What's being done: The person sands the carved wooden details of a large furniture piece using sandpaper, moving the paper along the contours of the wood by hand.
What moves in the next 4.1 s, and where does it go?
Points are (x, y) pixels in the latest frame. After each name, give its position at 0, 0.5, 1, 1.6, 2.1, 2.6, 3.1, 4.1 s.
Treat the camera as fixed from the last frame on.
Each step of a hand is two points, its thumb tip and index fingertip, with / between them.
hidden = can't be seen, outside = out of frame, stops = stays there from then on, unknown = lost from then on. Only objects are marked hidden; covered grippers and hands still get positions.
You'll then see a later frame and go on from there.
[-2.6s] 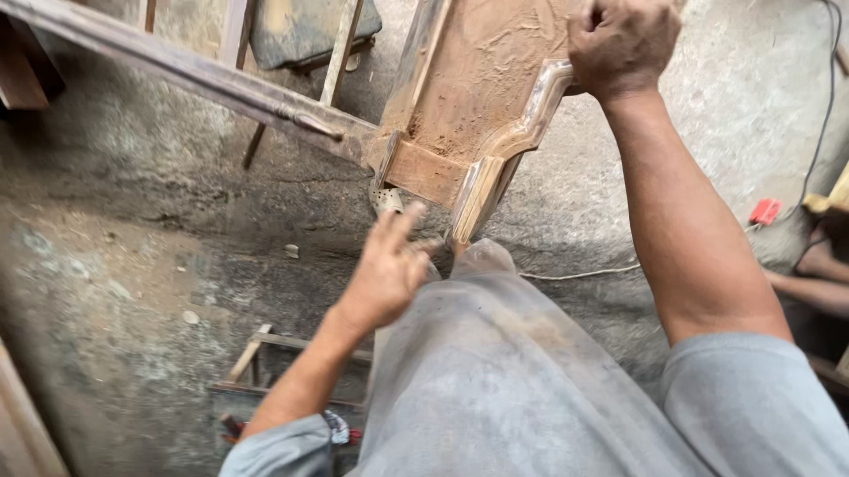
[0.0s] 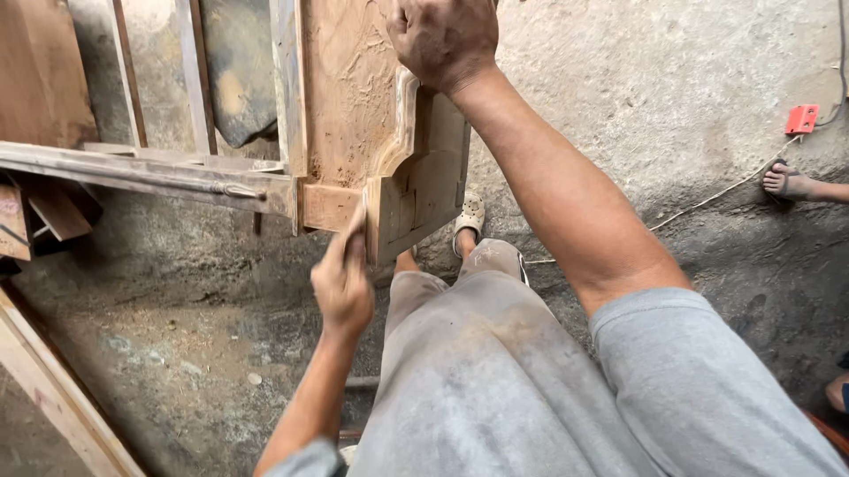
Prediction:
folded reddish sandpaper: (359, 212) (361, 211) (356, 169) (367, 210) (366, 173) (350, 249) (348, 258) hidden
left hand: (357, 236)/(360, 210) (357, 226)/(362, 207) (351, 189)/(357, 169) (366, 229)/(366, 202) (364, 191)/(361, 169) (339, 259)/(353, 232) (336, 253)/(351, 235) (245, 295)/(245, 277)
right hand: (400, 8)/(415, 31) (392, 11)/(409, 19) outside/(410, 10) (409, 5)/(415, 18) (401, 5)/(412, 16) (388, 20)/(400, 28) (388, 15)/(402, 22) (527, 285)/(549, 262)

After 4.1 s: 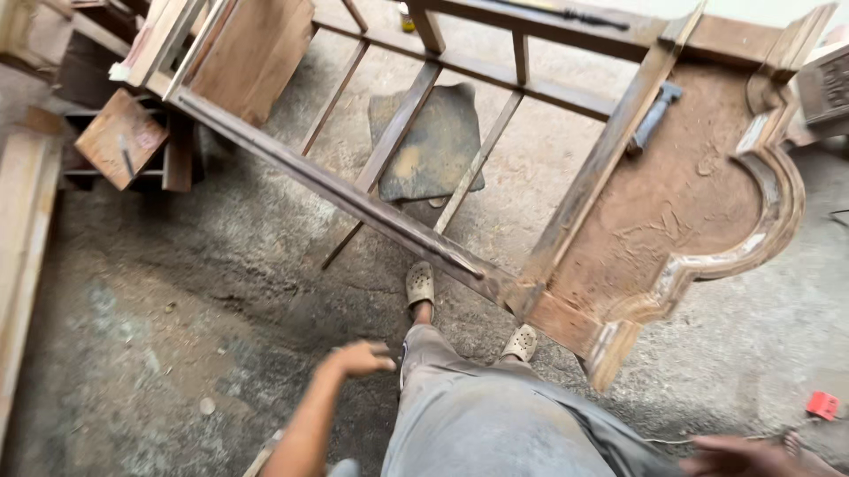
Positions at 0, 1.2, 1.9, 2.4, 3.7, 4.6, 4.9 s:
folded reddish sandpaper: hidden hidden hidden (495, 235) (606, 326) (588, 348) (581, 355)
left hand: (398, 338)/(390, 319) (513, 390)/(512, 383) (617, 413)/(632, 411) (484, 257)/(502, 196) (598, 341)/(604, 322) (595, 352)/(597, 335) (590, 357)/(592, 338)
right hand: (693, 458)/(706, 444) (343, 302)/(349, 294) (386, 308)/(390, 306) (493, 314)/(495, 311) (682, 241)/(695, 227) (673, 231)/(677, 237) (686, 219)/(688, 230)

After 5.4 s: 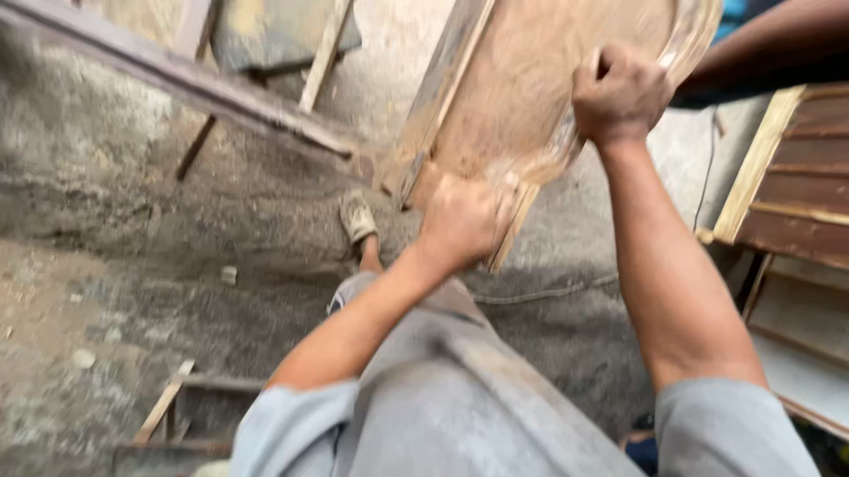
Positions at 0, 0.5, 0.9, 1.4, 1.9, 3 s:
folded reddish sandpaper: (508, 186) (480, 244) (480, 236) (495, 200) (477, 236) (481, 238)
left hand: (507, 211)/(507, 191) (490, 254)/(491, 230) (490, 236)/(492, 216) (495, 216)/(493, 203) (485, 241)/(489, 219) (493, 231)/(497, 218)
right hand: (593, 57)/(603, 64) (611, 54)/(610, 67) (597, 56)/(601, 60) (598, 48)/(600, 50) (609, 40)/(610, 56) (594, 49)/(597, 53)

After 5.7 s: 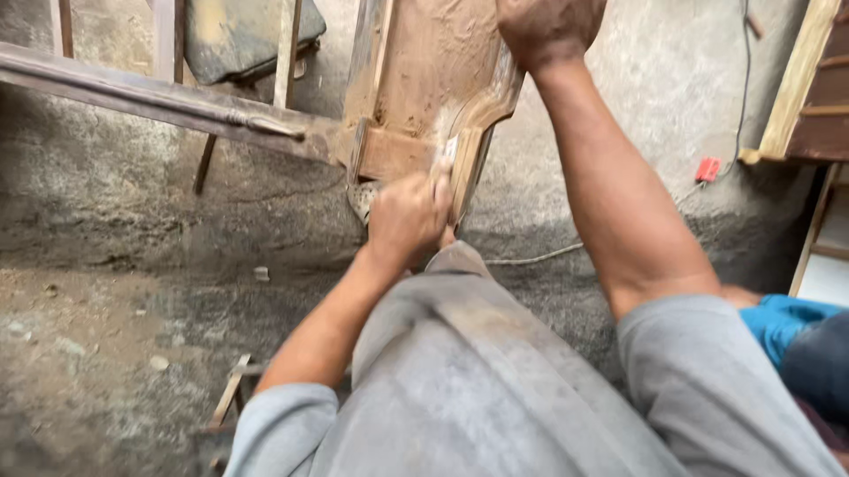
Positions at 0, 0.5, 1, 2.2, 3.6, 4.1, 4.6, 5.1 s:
folded reddish sandpaper: (440, 170) (437, 167) (424, 216) (453, 106) (436, 148) (446, 187) (445, 192) (427, 183)
left hand: (447, 201)/(445, 183) (439, 175)/(438, 191) (428, 213)/(434, 200) (456, 150)/(447, 159) (439, 183)/(442, 184) (451, 190)/(452, 175) (456, 207)/(456, 180) (434, 200)/(429, 214)

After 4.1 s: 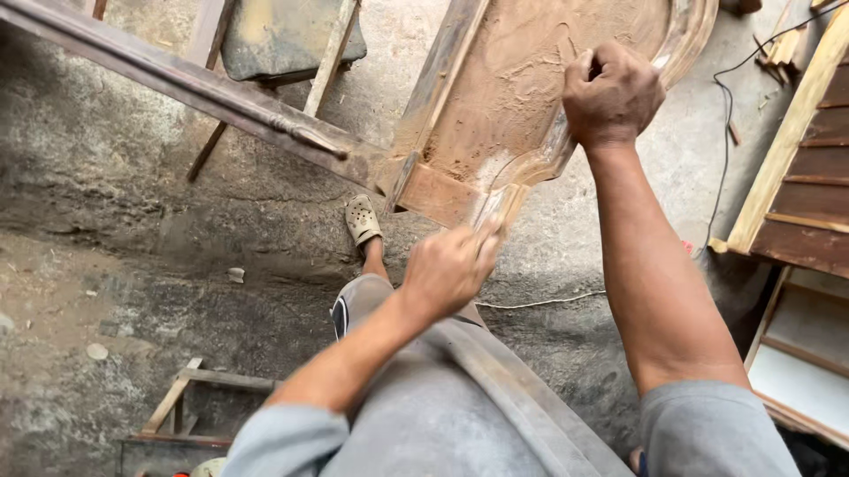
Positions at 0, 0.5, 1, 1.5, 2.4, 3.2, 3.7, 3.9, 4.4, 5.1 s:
folded reddish sandpaper: (491, 227) (489, 231) (471, 219) (468, 246) (486, 202) (449, 266) (479, 211) (418, 276) (400, 241) (411, 205)
left hand: (496, 230)/(497, 216) (497, 247)/(501, 221) (477, 236)/(465, 248) (480, 253)/(483, 231) (483, 219)/(482, 229) (451, 259)/(463, 250) (475, 228)/(471, 229) (416, 256)/(431, 282) (385, 217)/(410, 237) (389, 194)/(396, 190)

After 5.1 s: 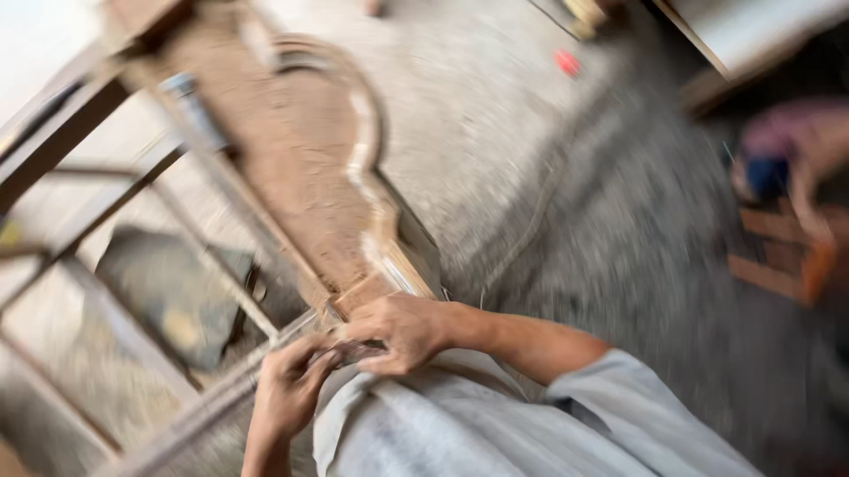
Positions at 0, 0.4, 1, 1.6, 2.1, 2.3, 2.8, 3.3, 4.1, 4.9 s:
folded reddish sandpaper: (350, 351) (301, 389) (395, 310) (366, 280) (385, 297) (367, 263) (399, 319) (373, 283) (370, 265) (427, 332)
left hand: (336, 358)/(338, 350) (296, 398)/(295, 377) (309, 372)/(291, 320) (306, 379)/(285, 334) (306, 376)/(285, 330) (305, 376)/(285, 333) (307, 376)/(286, 330) (308, 373)/(285, 338) (309, 365)/(286, 341) (310, 372)/(285, 350)
right hand: (368, 367)/(339, 344) (312, 439)/(314, 423) (396, 330)/(396, 307) (380, 300)/(380, 287) (389, 306)/(384, 286) (379, 286)/(380, 275) (403, 325)/(396, 305) (383, 304)/(385, 295) (385, 294)/(381, 281) (423, 361)/(425, 331)

